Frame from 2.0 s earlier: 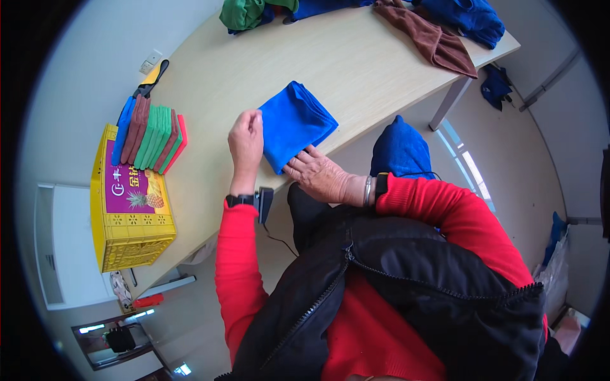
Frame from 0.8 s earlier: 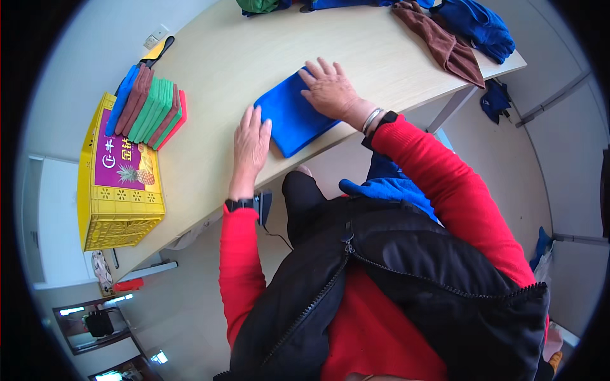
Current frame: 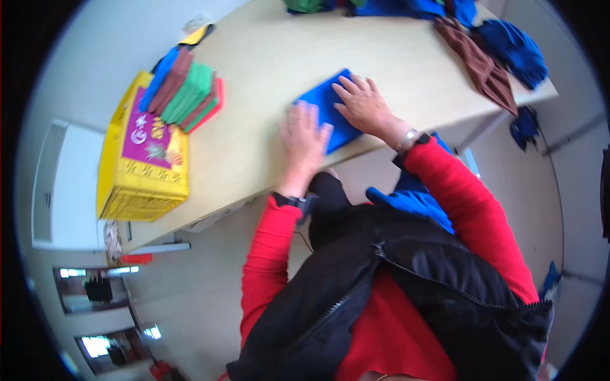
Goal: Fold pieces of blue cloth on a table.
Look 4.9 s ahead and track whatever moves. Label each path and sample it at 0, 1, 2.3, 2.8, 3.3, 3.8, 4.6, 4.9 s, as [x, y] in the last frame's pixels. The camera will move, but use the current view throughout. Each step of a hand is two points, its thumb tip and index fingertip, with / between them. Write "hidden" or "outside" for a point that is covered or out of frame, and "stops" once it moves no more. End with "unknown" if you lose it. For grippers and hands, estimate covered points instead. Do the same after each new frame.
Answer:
left hand: [326, 127]/[308, 108] [331, 114]/[315, 96] [313, 111]/[300, 98] [336, 112]/[320, 97] [342, 107]/[320, 91] [327, 103]/[304, 94] [334, 117]/[321, 101] [334, 119]/[319, 103]
right hand: [337, 106]/[334, 84] [330, 113]/[326, 93] [363, 125]/[364, 108] [339, 108]/[340, 85] unknown

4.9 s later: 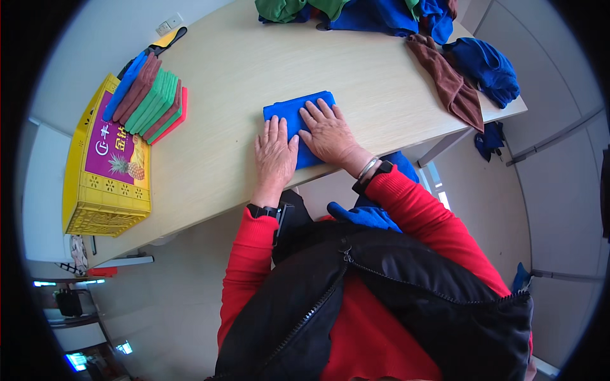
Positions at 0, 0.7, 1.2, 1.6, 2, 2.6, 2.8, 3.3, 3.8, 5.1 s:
blue cloth: [300, 130] [300, 130] [300, 130] [300, 130] [300, 130] [304, 130] [303, 133] [284, 145] stops
left hand: [294, 137]/[280, 119] [301, 131]/[292, 110] [293, 129]/[272, 114] [276, 138]/[255, 127] [300, 141]/[288, 122] [306, 160]/[286, 136] [302, 163]/[286, 136] [269, 150]/[256, 134] [284, 155]/[264, 136] [287, 170]/[265, 149]
right hand: [300, 132]/[304, 108] [301, 130]/[301, 106] [310, 127]/[317, 103] [322, 128]/[330, 103] [298, 133]/[296, 109] [290, 130]/[280, 110] [292, 122]/[284, 102] [293, 138]/[290, 111] [283, 130]/[284, 108] [291, 135]/[285, 113]

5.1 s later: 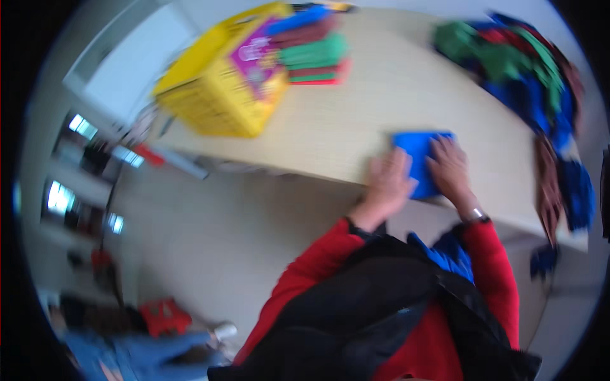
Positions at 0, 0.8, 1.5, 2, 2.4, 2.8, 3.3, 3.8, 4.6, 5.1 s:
blue cloth: [421, 163] [420, 161] [368, 192] outside [309, 15] [304, 10] [310, 10] [307, 9] [302, 9] [295, 11]
left hand: [412, 183]/[405, 155] [409, 180]/[402, 157] [348, 188]/[354, 181] outside [284, 11]/[293, 16] [290, 10]/[297, 21] [303, 20]/[307, 1] [305, 15]/[305, 3] [308, 24]/[306, 5] [353, 168]/[346, 151]
right hand: [429, 158]/[433, 138] [444, 157]/[455, 141] [401, 185]/[403, 159] [438, 188]/[445, 165] [437, 190]/[445, 167] [435, 190]/[443, 166] [437, 191]/[444, 167] [438, 192]/[444, 168] [431, 188]/[440, 168] [443, 183]/[444, 161]

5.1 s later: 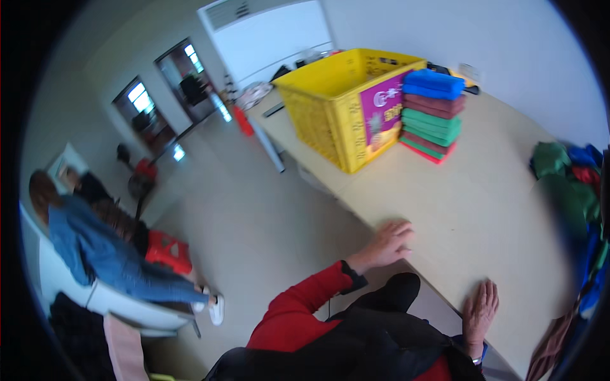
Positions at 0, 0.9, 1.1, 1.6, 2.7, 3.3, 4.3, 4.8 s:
blue cloth: hidden [590, 235] [590, 235] [591, 244] [509, 269] [503, 270] [500, 301] [507, 306]
left hand: [410, 251]/[413, 233] [427, 267]/[440, 249] [427, 269]/[440, 252] unknown
right hand: [472, 302]/[484, 285] [588, 241]/[586, 239] [598, 239]/[598, 244] [585, 249]/[594, 253] [510, 278]/[518, 266] [519, 268]/[516, 264] [527, 307]/[533, 296] [528, 315]/[531, 308]

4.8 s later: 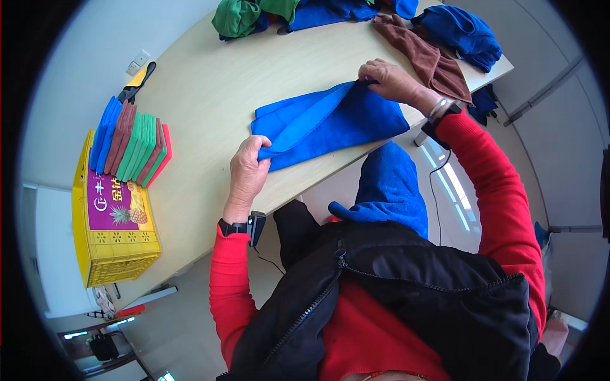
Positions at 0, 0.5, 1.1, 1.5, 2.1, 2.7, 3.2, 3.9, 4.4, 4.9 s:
blue cloth: [326, 122] [327, 124] [327, 125] [324, 126] [314, 112] [252, 77] [246, 144] [233, 108] [288, 64] [271, 23]
left hand: [267, 151]/[264, 145] [240, 146]/[243, 142] [250, 132]/[247, 130] [260, 131]/[256, 131] [233, 116]/[231, 120] [88, 126]/[89, 122] [81, 163]/[81, 152] [98, 131]/[100, 125] [156, 42]/[159, 39] [150, 39]/[152, 36]
right hand: [370, 84]/[363, 78] [394, 105]/[389, 100] [374, 81]/[371, 77] [372, 86]/[367, 82] [377, 70]/[374, 68] outside [394, 34]/[399, 22] outside outside outside

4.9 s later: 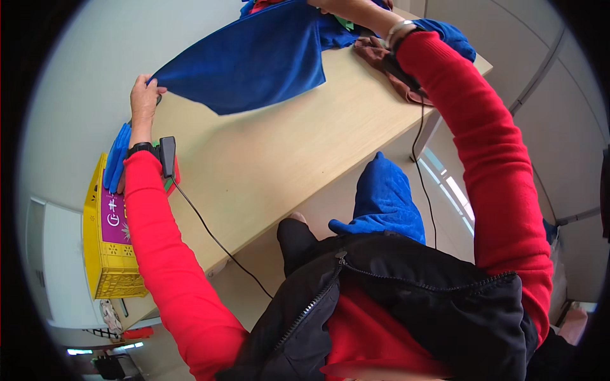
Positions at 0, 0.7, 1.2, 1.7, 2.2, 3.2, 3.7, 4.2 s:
blue cloth: [253, 61] [227, 70] [277, 146] [281, 157] stops
left hand: [153, 78]/[155, 75] [140, 101]/[141, 97] [238, 216]/[236, 212] [240, 216]/[238, 213] [251, 141]/[242, 128] unknown
right hand: outside [269, 2]/[267, 2] [349, 136]/[347, 133] [346, 135]/[342, 132] [242, 138]/[243, 126] [260, 167]/[259, 146] [312, 125]/[314, 107] [257, 149]/[257, 130]

